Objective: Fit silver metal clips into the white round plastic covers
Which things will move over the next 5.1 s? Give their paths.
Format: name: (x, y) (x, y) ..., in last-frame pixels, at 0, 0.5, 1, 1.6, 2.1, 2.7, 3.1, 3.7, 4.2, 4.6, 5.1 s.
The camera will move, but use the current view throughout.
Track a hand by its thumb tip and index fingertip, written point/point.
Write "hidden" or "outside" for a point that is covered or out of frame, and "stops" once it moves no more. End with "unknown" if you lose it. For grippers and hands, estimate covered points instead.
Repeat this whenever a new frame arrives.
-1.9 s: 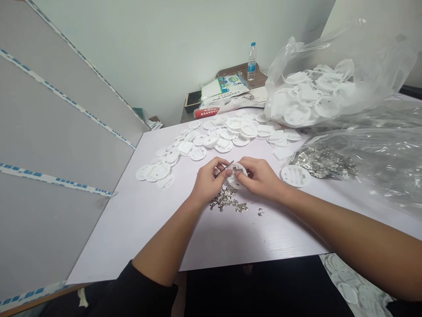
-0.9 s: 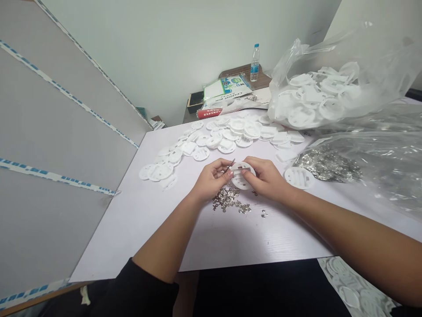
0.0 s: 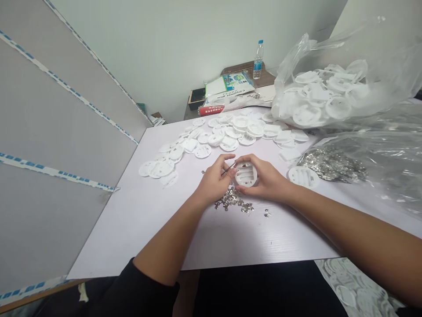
white round plastic cover: (245, 174) (247, 173) (247, 172) (247, 172) (247, 172) (247, 171) (247, 171) (246, 172) (248, 167) (242, 163) (243, 164)
thin dark metal tool: (228, 169) (234, 172) (235, 170) (235, 170) (236, 170) (236, 172) (236, 172) (234, 169) (232, 166) (224, 166) (228, 162)
left hand: (233, 169)/(234, 159) (226, 172)/(234, 174) (226, 172)/(235, 172) (226, 172)/(235, 172) (224, 173)/(231, 179) (229, 174)/(237, 175) (228, 174)/(236, 177) (225, 176)/(233, 180) (232, 169)/(238, 165) (241, 167)/(235, 166) (241, 172)/(236, 166)
right hand: (237, 188)/(236, 164) (244, 182)/(239, 168) (243, 182)/(241, 169) (243, 182)/(241, 169) (243, 183)/(242, 171) (243, 183)/(243, 170) (243, 183)/(244, 170) (243, 182)/(245, 170) (240, 178)/(246, 161) (246, 156)/(243, 164) (244, 156)/(241, 168)

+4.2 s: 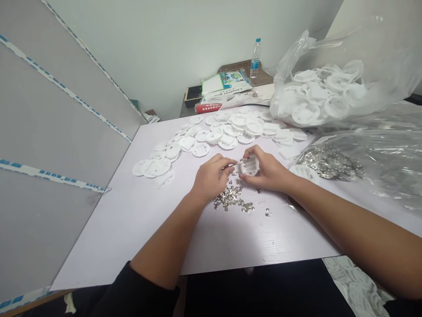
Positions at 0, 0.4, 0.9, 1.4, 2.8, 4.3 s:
white round plastic cover: (249, 166) (243, 161) (244, 162) (245, 162) (253, 153) (243, 165)
thin dark metal tool: (232, 165) (224, 165) (229, 160) (226, 156) (238, 181) (226, 158)
left hand: (232, 168)/(238, 164) (242, 166)/(236, 165) (243, 170)/(237, 165) (239, 168)/(234, 162) (239, 185)/(240, 189) (230, 166)/(230, 161)
right hand: (241, 177)/(246, 159) (249, 153)/(244, 162) (246, 154)/(242, 166) (245, 154)/(248, 169) (253, 160)/(251, 151) (246, 174)/(242, 166)

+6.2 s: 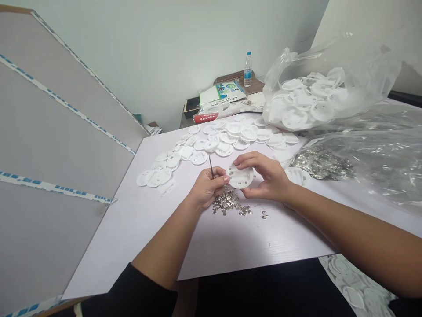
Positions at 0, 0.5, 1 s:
thin dark metal tool: (211, 166) (214, 169) (231, 177)
left hand: (233, 177)/(222, 178) (233, 175)/(229, 175) (226, 179)/(234, 178)
right hand: (242, 186)/(238, 171) (244, 182)/(234, 174) (248, 181)/(244, 183)

